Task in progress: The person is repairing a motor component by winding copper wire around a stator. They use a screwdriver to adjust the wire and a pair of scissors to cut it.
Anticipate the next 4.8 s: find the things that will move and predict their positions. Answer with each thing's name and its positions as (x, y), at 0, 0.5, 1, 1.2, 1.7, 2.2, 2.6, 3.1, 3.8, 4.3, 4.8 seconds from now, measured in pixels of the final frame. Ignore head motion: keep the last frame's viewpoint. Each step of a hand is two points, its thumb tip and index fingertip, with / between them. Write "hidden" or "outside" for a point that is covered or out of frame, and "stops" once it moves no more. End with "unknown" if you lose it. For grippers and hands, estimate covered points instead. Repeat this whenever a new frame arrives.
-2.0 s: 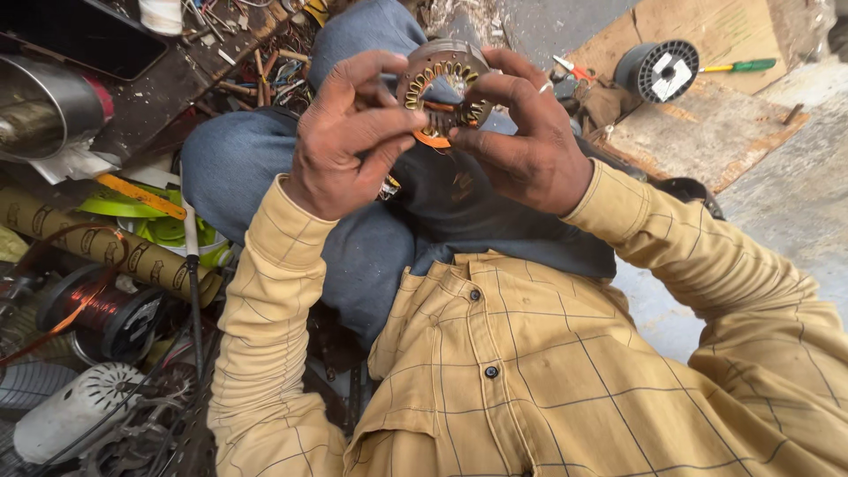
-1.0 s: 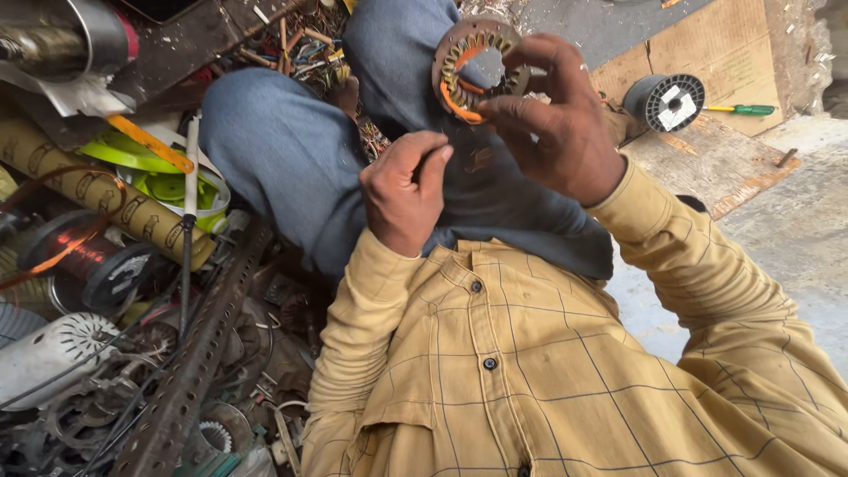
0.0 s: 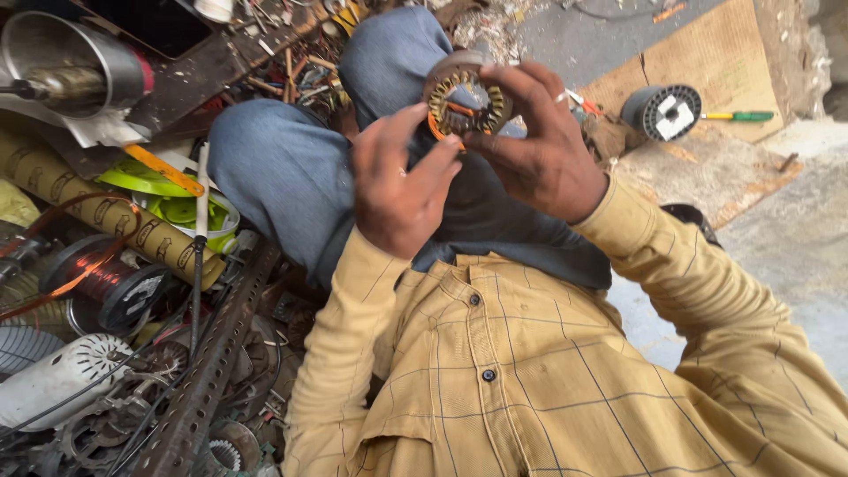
ring-shaped metal motor stator: (466, 97) (483, 100) (483, 105) (488, 108) (475, 115) (484, 112) (455, 167) (447, 215) (475, 269) (485, 273) (486, 249)
looped copper wire coil: (444, 129) (478, 43) (477, 40) (471, 41) (479, 45) (517, 38) (555, 121) (528, 161) (547, 202) (553, 209) (554, 189)
left hand: (448, 171)/(448, 144) (476, 162)/(463, 131) (477, 150)/(479, 126) (483, 143)/(481, 131) (443, 138)/(418, 106) (454, 139)/(444, 86) (431, 177)/(467, 142) (427, 206)/(442, 175) (456, 253)/(470, 225) (469, 247)/(469, 236) (465, 225)/(469, 216)
right hand: (486, 151)/(468, 139) (505, 138)/(521, 70) (505, 144)/(522, 77) (504, 146)/(520, 84) (499, 154)/(518, 93) (505, 170)/(540, 104) (525, 207)/(531, 170) (491, 217)/(485, 202) (502, 259)/(490, 234) (503, 266)/(486, 243) (507, 242)/(489, 210)

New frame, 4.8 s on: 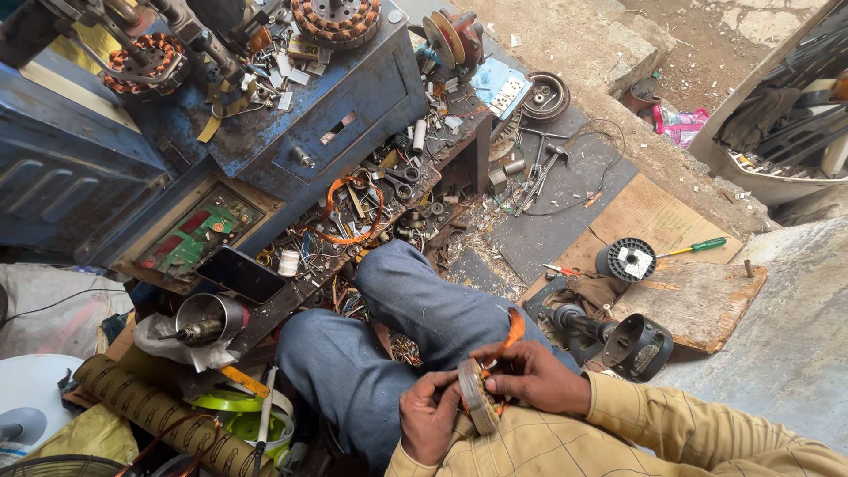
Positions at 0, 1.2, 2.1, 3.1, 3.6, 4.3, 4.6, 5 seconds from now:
ring-shaped metal motor stator: (480, 396) (400, 326) (395, 341) (401, 329) (397, 328) (398, 325) (402, 324) (434, 354)
looped copper wire coil: (510, 334) (434, 340) (452, 343) (453, 305) (468, 301) (452, 294) (456, 292) (475, 300)
left hand: (458, 382)/(460, 374) (390, 341)/(378, 316) (427, 344)/(409, 348) (411, 348)/(373, 314) (397, 343)/(367, 312) (409, 342)/(373, 312) (421, 345)/(378, 312) (459, 394)/(396, 347)
right hand: (489, 384)/(470, 364) (440, 342)/(421, 332) (426, 348)/(424, 335) (465, 310)/(461, 280) (496, 280)/(490, 283) (487, 269)/(464, 268) (476, 261)/(452, 261) (489, 329)/(474, 325)

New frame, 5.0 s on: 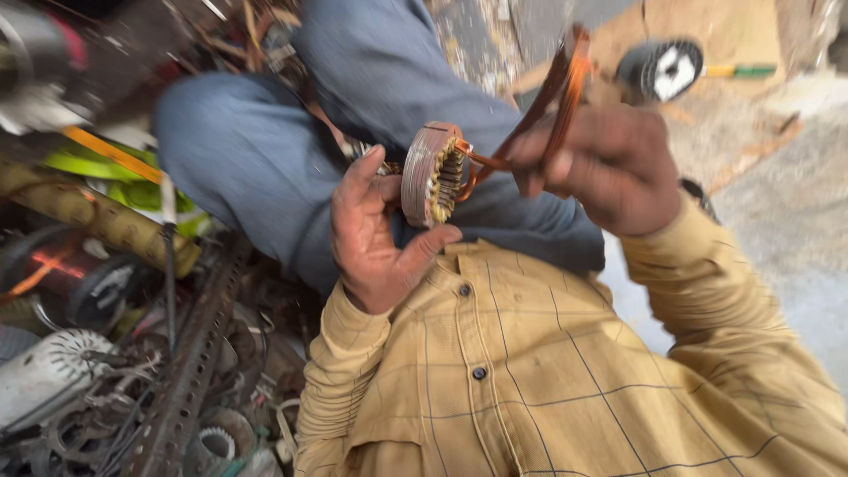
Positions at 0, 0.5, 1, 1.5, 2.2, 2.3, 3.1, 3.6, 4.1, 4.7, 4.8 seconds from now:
ring-shaped metal motor stator: (436, 175) (464, 220) (486, 236) (480, 231) (478, 235) (477, 234) (485, 235) (480, 234) stops
looped copper wire coil: (546, 113) (542, 207) (581, 165) (573, 191) (530, 192) (527, 187) (540, 207) (537, 202) (539, 202) (534, 201) (530, 204)
left hand: (457, 236)/(378, 152) (474, 276)/(433, 186) (503, 295)/(458, 200) (492, 286)/(455, 190) (445, 252)/(447, 205) (451, 243)/(444, 203) (475, 241)/(485, 229) (476, 244)/(476, 236) (480, 244)/(480, 233) (483, 244)/(490, 214) (482, 244)/(491, 212)
right hand: (551, 170)/(528, 155) (518, 260)/(514, 244) (610, 179)/(591, 181) (560, 244)/(556, 244) (520, 261)/(518, 242) (515, 260)/(514, 237) (511, 271)/(514, 252) (530, 264)/(512, 239) (551, 264)/(531, 257) (556, 209)/(533, 191) (556, 196)/(534, 183)

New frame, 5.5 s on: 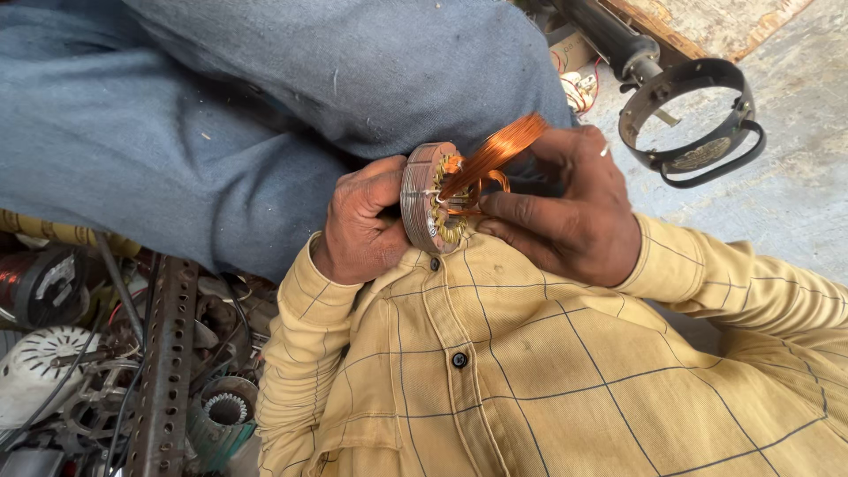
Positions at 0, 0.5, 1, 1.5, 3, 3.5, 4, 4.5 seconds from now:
looped copper wire coil: (497, 152) (501, 151) (510, 161) (505, 161) (502, 157) (505, 167) (498, 162) (490, 155)
left hand: (432, 209)/(433, 192) (435, 211)/(433, 195) (436, 219)/(432, 186) (431, 217)/(431, 200) (444, 224)/(432, 196) (429, 212)/(434, 192) (425, 218)/(415, 192) (420, 213)/(411, 188)
right hand: (480, 229)/(484, 198) (480, 226)/(474, 197) (475, 232)/(475, 197) (479, 237)/(475, 199) (475, 220)/(475, 197) (475, 224)/(466, 197) (470, 231)/(462, 196) (467, 231)/(467, 200)

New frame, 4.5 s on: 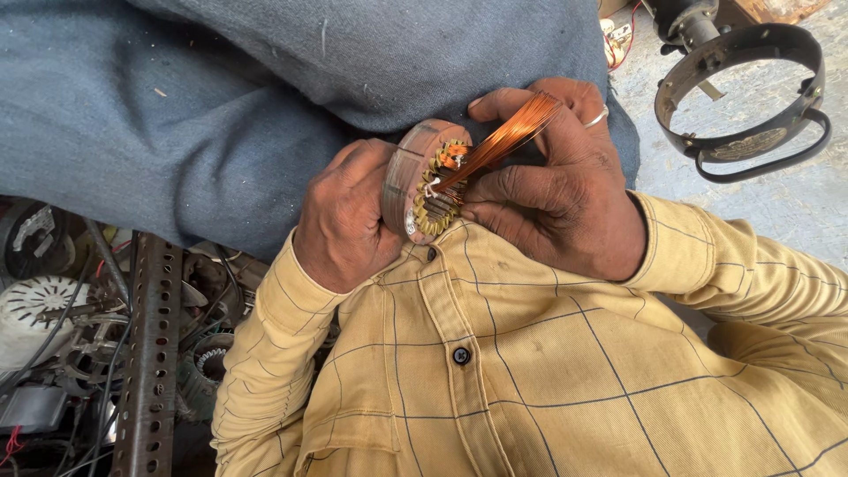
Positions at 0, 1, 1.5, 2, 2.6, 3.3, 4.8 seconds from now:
left hand: (421, 200)/(410, 172) (409, 190)/(419, 179) (405, 200)/(414, 191) (421, 198)/(418, 178) (432, 196)/(414, 171) (432, 193)/(416, 172) (419, 185)/(399, 178)
right hand: (473, 225)/(475, 191) (474, 225)/(473, 191) (477, 218)/(474, 189) (474, 217)/(471, 185) (466, 218)/(466, 188) (469, 222)/(465, 191) (466, 218)/(447, 196)

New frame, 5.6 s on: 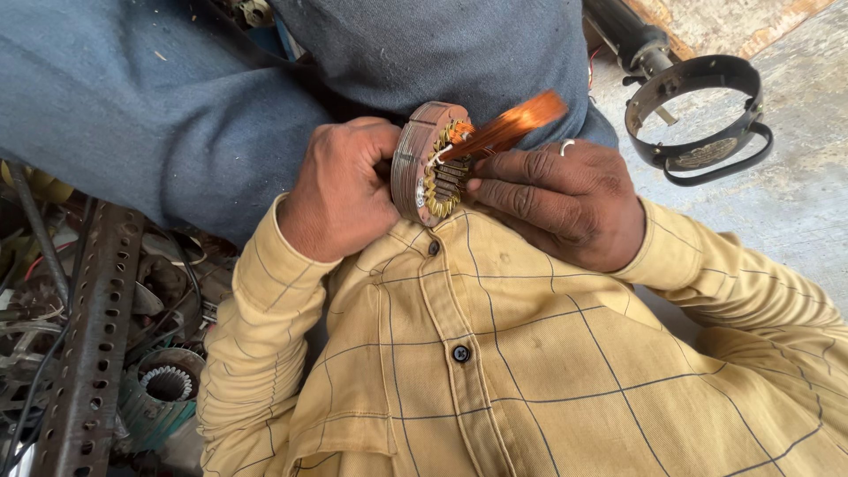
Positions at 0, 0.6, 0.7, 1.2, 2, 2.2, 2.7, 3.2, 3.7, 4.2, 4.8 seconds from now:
ring-shaped metal motor stator: (432, 164) (438, 173) (440, 175) (438, 175) (432, 161) (435, 161) (436, 160) (439, 161) (428, 153) (442, 138) (446, 134)
looped copper wire coil: (510, 127) (522, 135) (520, 137) (514, 136) (507, 124) (508, 127) (510, 126) (533, 105) (517, 86) (532, 77) (534, 77)
left hand: (425, 177)/(408, 168) (388, 181)/(402, 171) (393, 182)/(405, 174) (388, 184)/(402, 177) (426, 230)/(402, 145) (431, 230)/(415, 150) (430, 229)/(423, 151) (431, 227)/(422, 151) (426, 226)/(413, 145) (451, 210)/(425, 138) (463, 209)/(432, 142)
right hand: (482, 210)/(474, 186) (487, 201)/(480, 174) (486, 202)/(479, 177) (497, 215)/(473, 192) (480, 215)/(482, 179) (476, 207)/(475, 177) (492, 200)/(496, 179) (557, 151)/(546, 154) (521, 211)/(530, 182) (489, 166)/(498, 141) (484, 158)/(495, 146)

